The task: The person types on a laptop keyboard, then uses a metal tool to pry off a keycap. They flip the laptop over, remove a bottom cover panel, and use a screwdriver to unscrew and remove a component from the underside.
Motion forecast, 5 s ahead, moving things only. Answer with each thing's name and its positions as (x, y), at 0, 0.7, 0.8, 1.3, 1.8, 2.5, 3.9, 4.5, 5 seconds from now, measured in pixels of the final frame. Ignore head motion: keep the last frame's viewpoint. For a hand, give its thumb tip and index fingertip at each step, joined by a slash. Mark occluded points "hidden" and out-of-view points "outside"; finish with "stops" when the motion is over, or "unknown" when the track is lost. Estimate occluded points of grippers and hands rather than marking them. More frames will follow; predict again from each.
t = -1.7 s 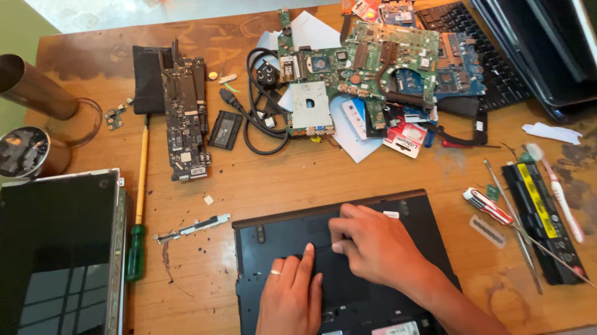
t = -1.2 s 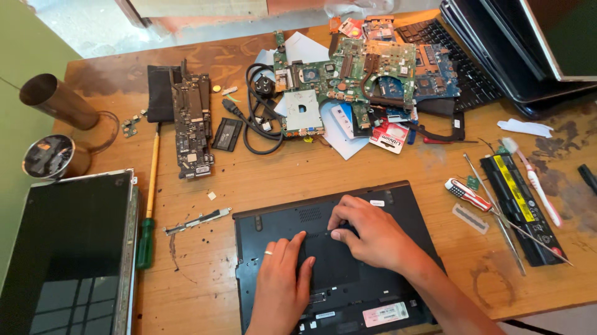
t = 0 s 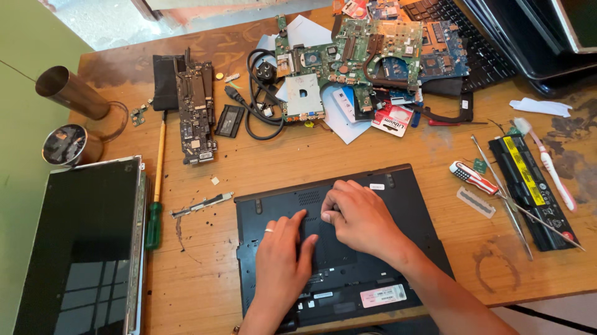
screwdriver with stars-and-stripes handle: (490, 188) (490, 188) (490, 188) (490, 188) (490, 188) (490, 188) (490, 188) (490, 188) (482, 177)
left hand: (313, 237)/(304, 214) (314, 219)/(303, 221) (314, 218)/(303, 221) (318, 233)/(303, 223) (324, 261)/(308, 220) (324, 260)/(307, 217) (316, 251)/(313, 223) (322, 223)/(313, 221) (322, 223)/(315, 218)
right hand: (327, 214)/(332, 215) (326, 216)/(330, 216) (327, 216)/(333, 216) (328, 225)/(329, 215) (331, 238)/(334, 216) (331, 240)/(329, 217) (335, 228)/(335, 217) (448, 178)/(450, 170) (460, 176)/(473, 162)

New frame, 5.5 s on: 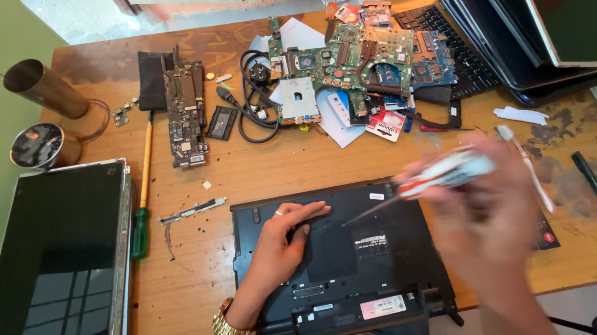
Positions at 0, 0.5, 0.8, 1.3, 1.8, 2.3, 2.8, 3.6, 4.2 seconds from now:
screwdriver with stars-and-stripes handle: (424, 183) (348, 185) (336, 191) (330, 187) (340, 185) (342, 203) stops
left hand: (306, 229)/(324, 204) (303, 233)/(326, 213) (313, 236)/(325, 215) (315, 234)/(324, 217) (336, 220)/(333, 212) (333, 224)/(328, 216) (327, 225)/(329, 218) (324, 226)/(335, 223) (330, 222)/(325, 219)
right hand: (435, 188)/(468, 145) (349, 185)/(351, 147) (349, 192)/(331, 157) (337, 192)/(321, 153) (328, 213)/(326, 183) (333, 219)/(331, 208) (329, 222)/(327, 217) (363, 219)/(343, 180) (329, 227)/(331, 199)

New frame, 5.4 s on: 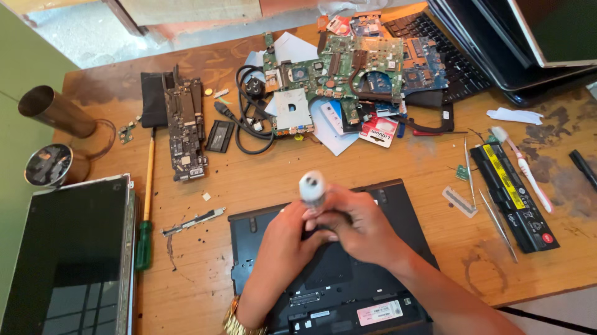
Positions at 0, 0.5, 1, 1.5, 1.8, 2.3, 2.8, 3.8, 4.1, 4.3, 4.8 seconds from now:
screwdriver with stars-and-stripes handle: (312, 197) (385, 161) (364, 167) (343, 181) (337, 184) (328, 190) (323, 189) (330, 182) (320, 185) (324, 195) (328, 200)
left hand: (330, 236)/(315, 215) (317, 230)/(314, 228) (318, 222)/(316, 224) (323, 227)/(327, 216) (324, 228)/(323, 218) (329, 230)/(315, 221) (334, 233)/(327, 219) (337, 234)/(314, 223) (335, 231)/(315, 220) (325, 229)/(322, 219) (330, 227)/(317, 226)
right hand: (322, 215)/(319, 214) (361, 180)/(353, 181) (352, 191)/(344, 194) (334, 198)/(328, 205) (329, 202)/(323, 209) (320, 216)/(321, 205) (327, 211)/(323, 204) (328, 207)/(320, 201) (319, 217)/(315, 205) (319, 218)/(316, 214) (320, 224)/(324, 212)

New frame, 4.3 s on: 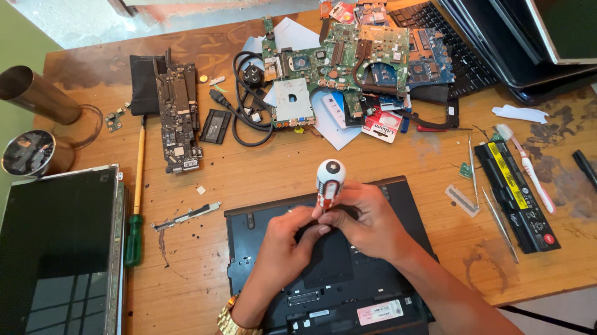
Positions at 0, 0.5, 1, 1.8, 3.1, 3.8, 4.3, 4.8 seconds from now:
screwdriver with stars-and-stripes handle: (327, 193) (332, 198) (314, 195) (338, 166) (316, 177) stops
left hand: (327, 228)/(325, 217) (333, 225)/(319, 224) (325, 224)/(318, 218) (344, 223)/(329, 224) (338, 219)/(324, 227) (334, 213)/(327, 222) (343, 220)/(331, 230) (342, 215)/(330, 225)
right hand: (322, 216)/(319, 212) (323, 223)/(328, 210) (321, 222)/(319, 215) (357, 175)/(347, 169) (346, 192)/(328, 180) stops

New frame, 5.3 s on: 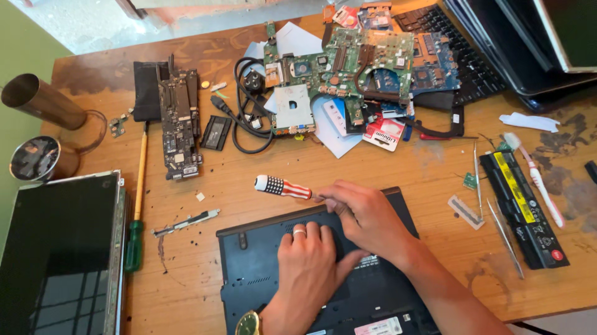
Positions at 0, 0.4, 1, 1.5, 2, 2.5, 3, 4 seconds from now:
screwdriver with stars-and-stripes handle: (306, 194) (305, 196) (308, 195) (311, 193) (313, 191) (319, 190) (320, 189) (417, 194)
left hand: (363, 256)/(325, 245) (349, 244)/(324, 243) (340, 243)/(323, 247) (338, 242)/(321, 246) (338, 240)/(321, 243) (343, 231)/(326, 236) (333, 211)/(315, 230) (302, 255)/(298, 242)
right hand: (339, 205)/(319, 195) (340, 200)/(324, 192) (340, 198)/(327, 190) (342, 197)/(330, 190) (344, 196)/(331, 189) (347, 196)/(337, 189) (348, 193)/(337, 185) (440, 209)/(441, 196)

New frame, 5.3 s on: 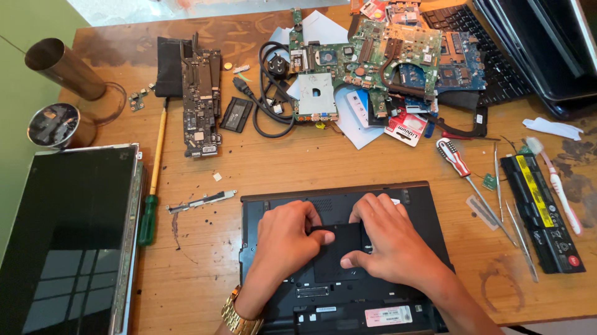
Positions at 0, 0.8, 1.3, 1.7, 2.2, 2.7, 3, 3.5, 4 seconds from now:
left hand: (330, 239)/(312, 230) (342, 249)/(323, 219) (343, 281)/(332, 220) (342, 275)/(334, 219) (342, 259)/(323, 218) (343, 287)/(334, 231) (342, 288)/(338, 236) (337, 288)/(334, 240) (331, 287)/(331, 244)
right hand: (343, 268)/(353, 219) (366, 280)/(366, 252) (363, 279)/(369, 257) (365, 280)/(369, 257) (364, 279)/(370, 255) (366, 282)/(371, 256) (370, 287)/(364, 262) stops

